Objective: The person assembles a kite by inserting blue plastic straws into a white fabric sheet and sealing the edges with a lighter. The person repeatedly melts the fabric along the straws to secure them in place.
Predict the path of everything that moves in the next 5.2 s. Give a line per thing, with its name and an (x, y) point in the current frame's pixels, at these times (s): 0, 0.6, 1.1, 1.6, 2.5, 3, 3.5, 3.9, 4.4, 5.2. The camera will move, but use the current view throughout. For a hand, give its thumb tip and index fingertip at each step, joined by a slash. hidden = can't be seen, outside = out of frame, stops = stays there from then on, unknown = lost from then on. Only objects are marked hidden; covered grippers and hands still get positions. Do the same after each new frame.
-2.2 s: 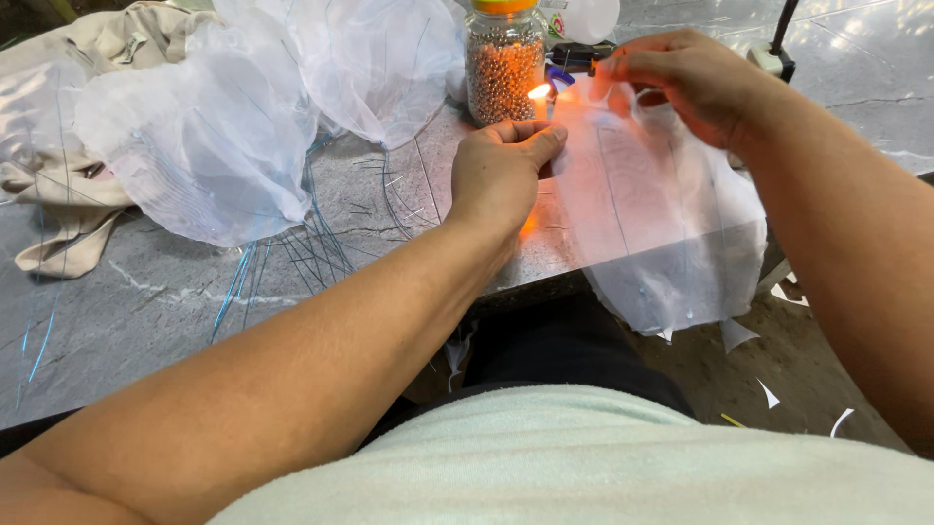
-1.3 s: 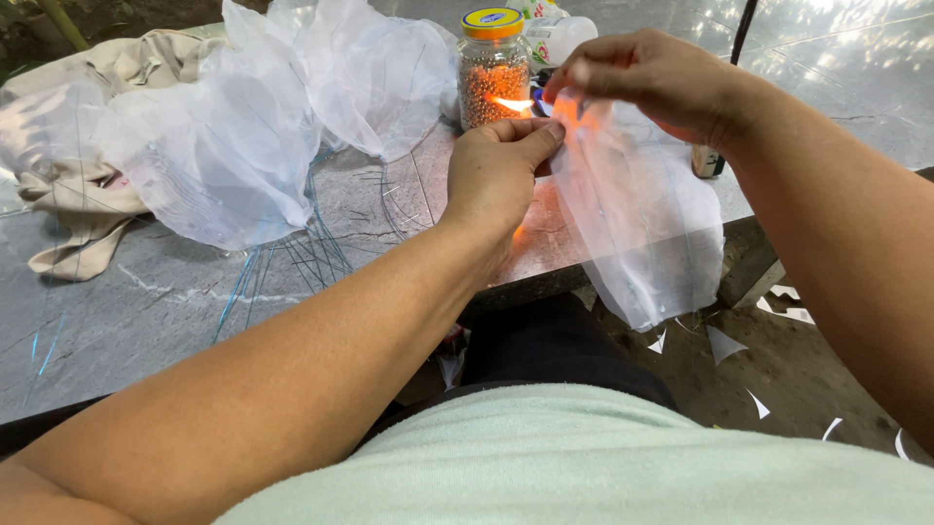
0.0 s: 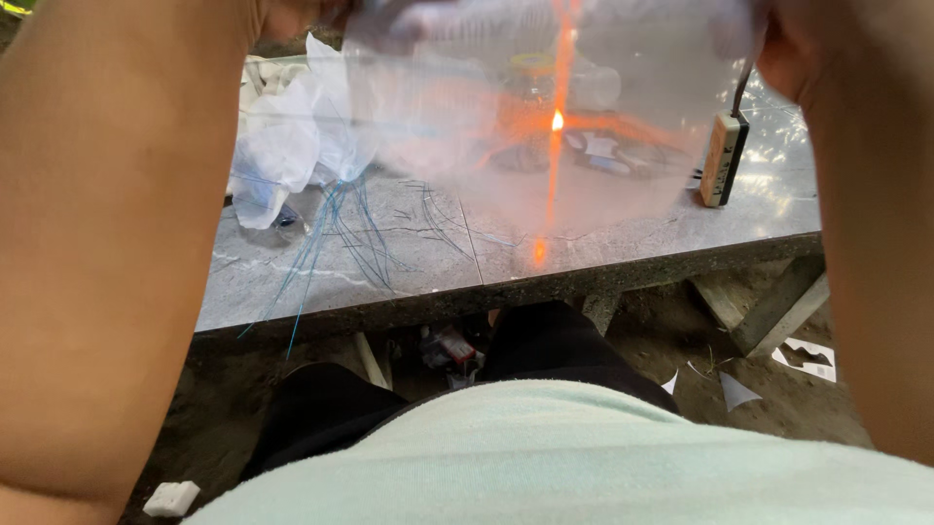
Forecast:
sheer white fabric petal with blue ribs: (552, 105) (498, 264) (514, 271) (521, 276) (532, 269) (541, 267) (549, 266) stops
left hand: (471, 43)/(469, 43) (480, 205)/(460, 208) (505, 195)/(496, 204) (501, 189)/(500, 199) (512, 179)/(509, 190) (522, 175)/(520, 186) (533, 174)/(533, 182) (542, 174)/(541, 181) (545, 174)/(542, 180) (560, 182)/(558, 193)
right hand: outside (571, 184)/(572, 186) (584, 183)/(589, 190) (589, 172)/(587, 174) (604, 163)/(605, 165) (618, 164)/(618, 166) (629, 163)/(629, 167) (640, 166)/(641, 173) (640, 163)/(629, 176) (624, 129)/(598, 173)

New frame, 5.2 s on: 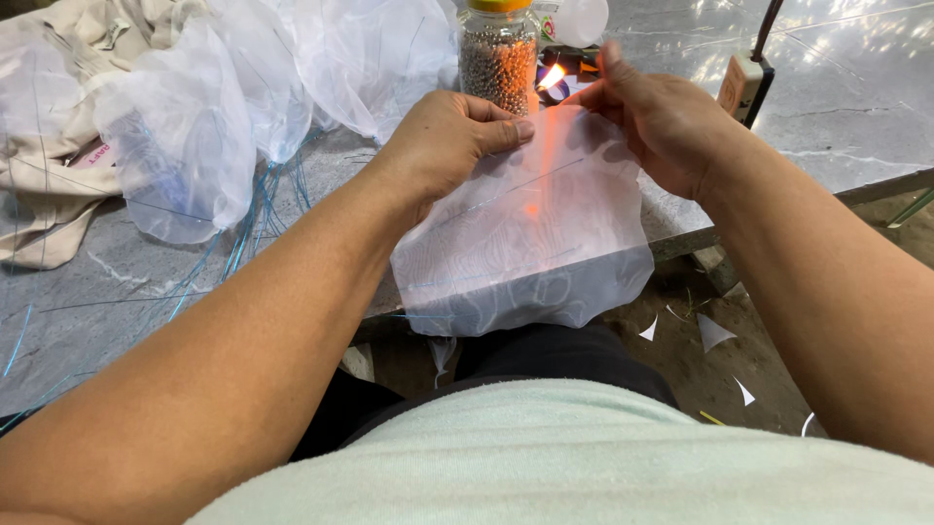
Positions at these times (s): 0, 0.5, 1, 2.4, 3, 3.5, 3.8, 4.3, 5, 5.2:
left hand: (529, 127)/(527, 140) (523, 128)/(520, 139) (526, 120)/(524, 126) (480, 117)/(474, 132) (494, 114)/(489, 127) (523, 128)/(521, 135) (524, 126)/(520, 137) (528, 129)/(522, 136) (485, 143)/(479, 146) (486, 141)/(479, 147)
right hand: (601, 60)/(572, 115) (600, 84)/(586, 120) (581, 106)/(573, 118) (564, 112)/(563, 116) (576, 106)/(575, 112) (604, 106)/(594, 108) (606, 80)/(587, 111) (576, 121)/(574, 131) (563, 109)/(563, 116) (559, 107)/(557, 109)

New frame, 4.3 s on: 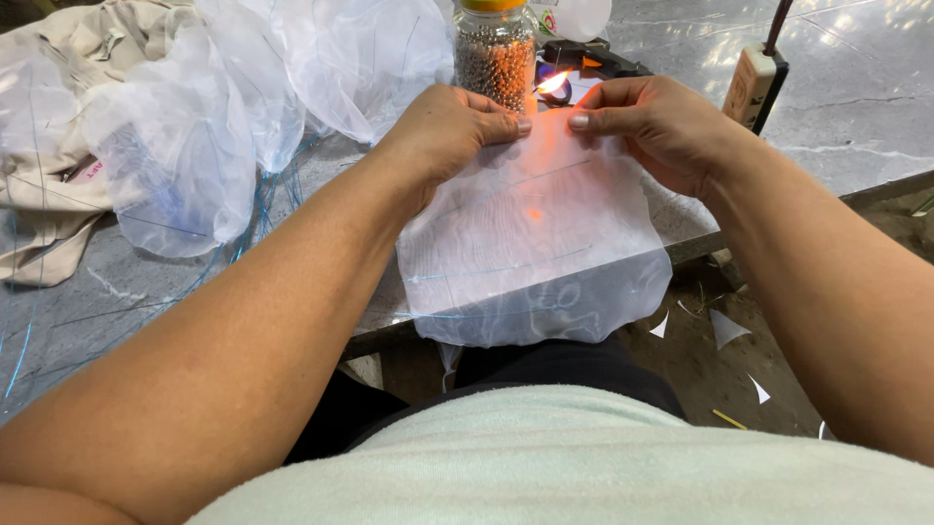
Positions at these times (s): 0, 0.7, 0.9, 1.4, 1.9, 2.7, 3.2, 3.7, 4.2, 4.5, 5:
sheer white fabric petal with blue ribs: (536, 233) (520, 227) (521, 226) (530, 221) (546, 219) (559, 208) (554, 197) (522, 197) (513, 223) (548, 249) (544, 232)
left hand: (527, 125)/(521, 133) (484, 141)/(478, 144) (485, 139)/(477, 145) (493, 132)/(487, 136) (511, 125)/(505, 128) (544, 117)/(538, 127) (546, 113)/(543, 123) (494, 130)/(495, 139) (444, 240)/(446, 240) (470, 269)/(481, 266) (440, 219)/(442, 223)
right hand: (575, 116)/(574, 126) (562, 104)/(562, 111) (558, 102)/(556, 104) (576, 96)/(570, 101) (595, 91)/(590, 96) (608, 108)/(597, 96) (610, 65)/(597, 88) (599, 60)/(584, 101) (558, 125)/(557, 135) (582, 116)/(587, 130) (575, 125)/(580, 139)

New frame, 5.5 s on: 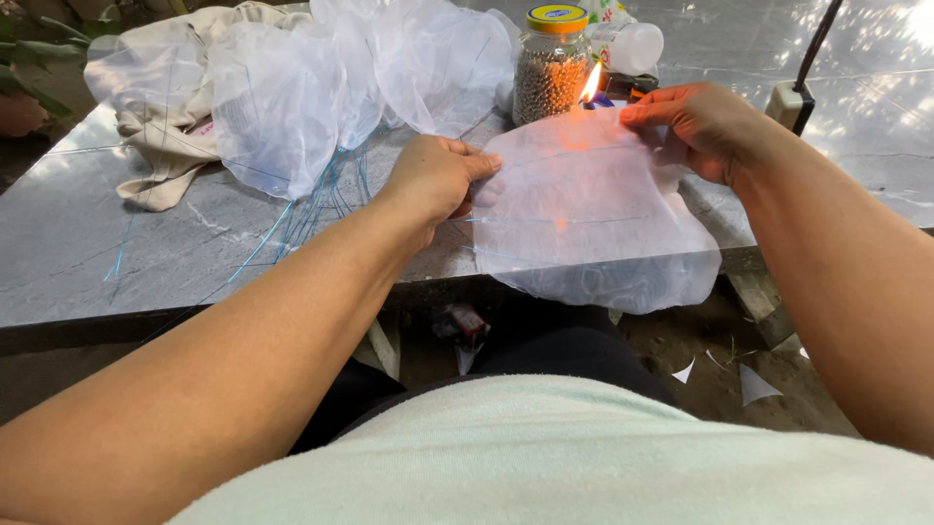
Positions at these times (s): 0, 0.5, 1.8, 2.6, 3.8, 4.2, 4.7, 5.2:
sheer white fabric petal with blue ribs: (587, 213) (595, 217) (596, 218) (610, 215) (603, 214) (609, 227) (618, 232) (612, 235)
left hand: (498, 160)/(498, 171) (506, 163)/(503, 174) (534, 120)/(524, 113) (551, 112)/(538, 103) (533, 116)/(518, 106) (553, 120)/(539, 102) (575, 132)/(560, 107) (573, 133)/(557, 111)
right hand: (627, 116)/(627, 122) (630, 115)/(627, 123) (634, 110)/(627, 117) (651, 110)/(649, 120) (631, 111)/(624, 117) (650, 130)/(636, 136) (647, 134)/(641, 122) (643, 94)/(626, 126)

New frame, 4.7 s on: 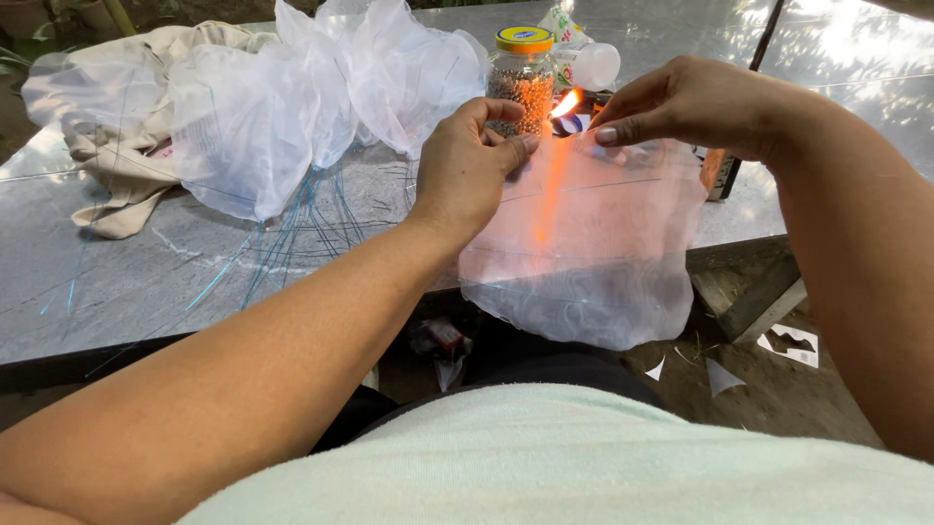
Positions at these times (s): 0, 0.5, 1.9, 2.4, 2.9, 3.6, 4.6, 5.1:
sheer white fabric petal with blue ribs: (584, 238) (578, 241) (577, 245) (575, 243) (573, 244) (562, 245) (585, 249) (589, 239)
left hand: (535, 142)/(520, 117) (534, 143)/(518, 122) (535, 131)/(532, 146) (529, 131)/(526, 147) (527, 134)/(522, 149) (513, 137)/(507, 154) (548, 146)/(546, 166) (558, 143)/(551, 167)
right hand: (605, 142)/(600, 130) (599, 103)/(585, 134) (593, 131)/(587, 139) (590, 122)/(586, 134) (585, 125)/(583, 137) (579, 123)/(570, 129) (607, 120)/(598, 138) (611, 114)/(601, 127)

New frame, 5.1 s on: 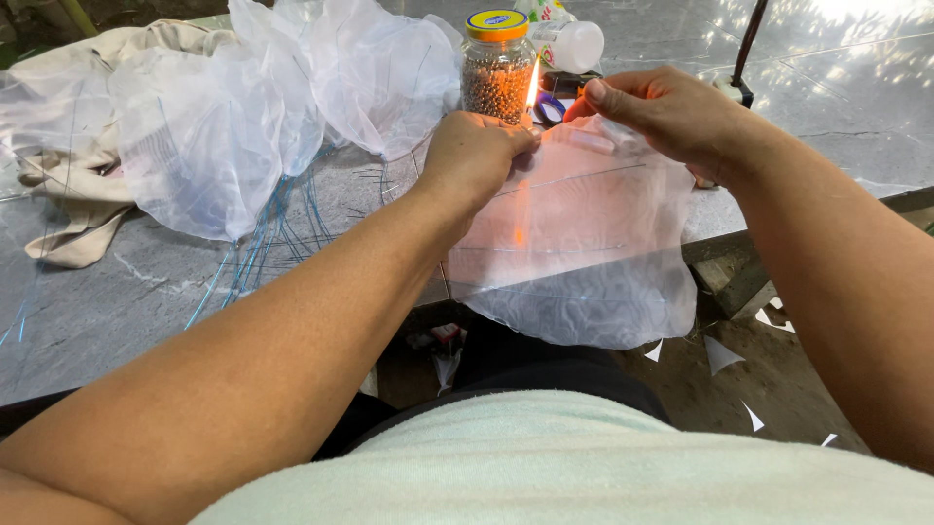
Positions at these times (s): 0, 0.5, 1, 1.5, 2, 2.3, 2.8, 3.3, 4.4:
sheer white fabric petal with blue ribs: (572, 233) (575, 244) (593, 233) (594, 228) (591, 223) (583, 224) (575, 225) (568, 227) (594, 233)
left hand: (536, 137)/(530, 161) (538, 139)/(531, 161) (512, 152)/(507, 165) (504, 140)/(503, 155) (501, 135)/(497, 150) (491, 135)/(487, 148) (485, 139)/(476, 152) (476, 144)/(475, 158) (513, 158)/(513, 180)
right hand: (587, 105)/(579, 118) (566, 139)/(571, 146) (587, 122)/(584, 135) (594, 116)/(590, 132) (588, 116)/(586, 127) (580, 117)/(576, 126) (572, 118)/(571, 124) (559, 119)/(556, 128) (589, 102)/(580, 127)

